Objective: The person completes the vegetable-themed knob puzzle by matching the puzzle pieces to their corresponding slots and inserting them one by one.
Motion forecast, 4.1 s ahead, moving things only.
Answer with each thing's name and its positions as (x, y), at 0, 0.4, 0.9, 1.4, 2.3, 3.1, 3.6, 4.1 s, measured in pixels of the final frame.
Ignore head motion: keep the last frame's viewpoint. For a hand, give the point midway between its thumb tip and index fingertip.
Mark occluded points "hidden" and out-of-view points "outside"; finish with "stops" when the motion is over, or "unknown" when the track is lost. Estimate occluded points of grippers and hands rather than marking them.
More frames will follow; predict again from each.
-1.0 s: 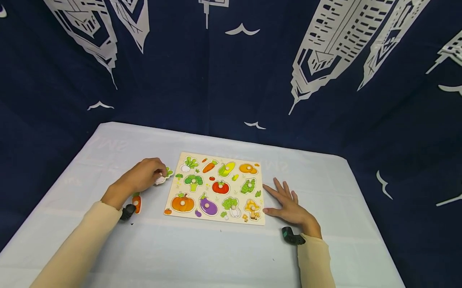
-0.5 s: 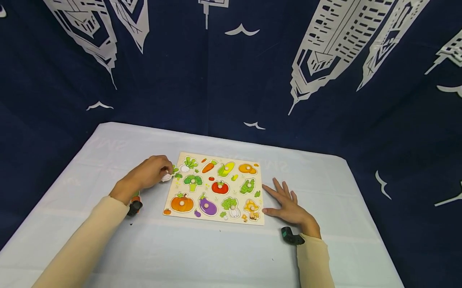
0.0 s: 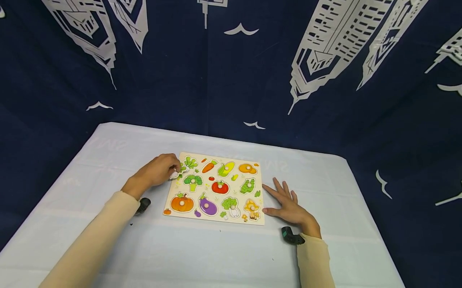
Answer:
white radish puzzle piece with green leaves: (178, 171) (184, 169) (188, 166) stops
left hand: (182, 171) (187, 169) (191, 165) (193, 166) (194, 165) (194, 167) (187, 165) (178, 171)

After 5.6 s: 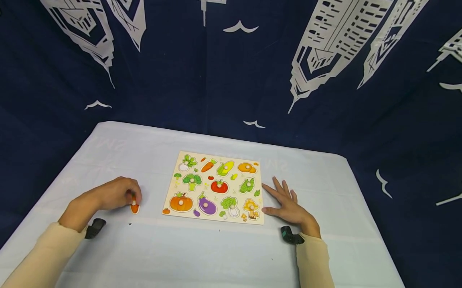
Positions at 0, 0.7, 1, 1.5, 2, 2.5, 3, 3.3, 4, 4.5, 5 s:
orange carrot puzzle piece: (134, 205) (134, 205) (134, 205) (134, 205) (135, 205) (139, 199) (146, 192) (153, 186) (169, 174) (184, 170) (191, 168)
left hand: (139, 202) (140, 206) (140, 205) (141, 206) (141, 207) (146, 201) (153, 192) (159, 187) (175, 176) (190, 173) (196, 169)

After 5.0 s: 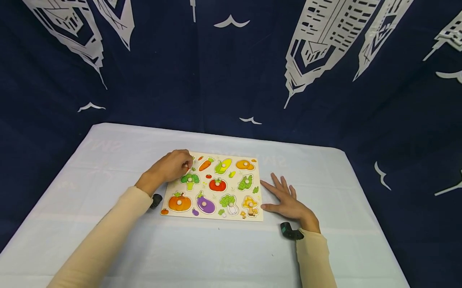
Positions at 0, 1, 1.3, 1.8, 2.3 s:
orange carrot puzzle piece: (188, 168) (204, 165) stops
left hand: (193, 168) (206, 166) (208, 166) (210, 166) (212, 166)

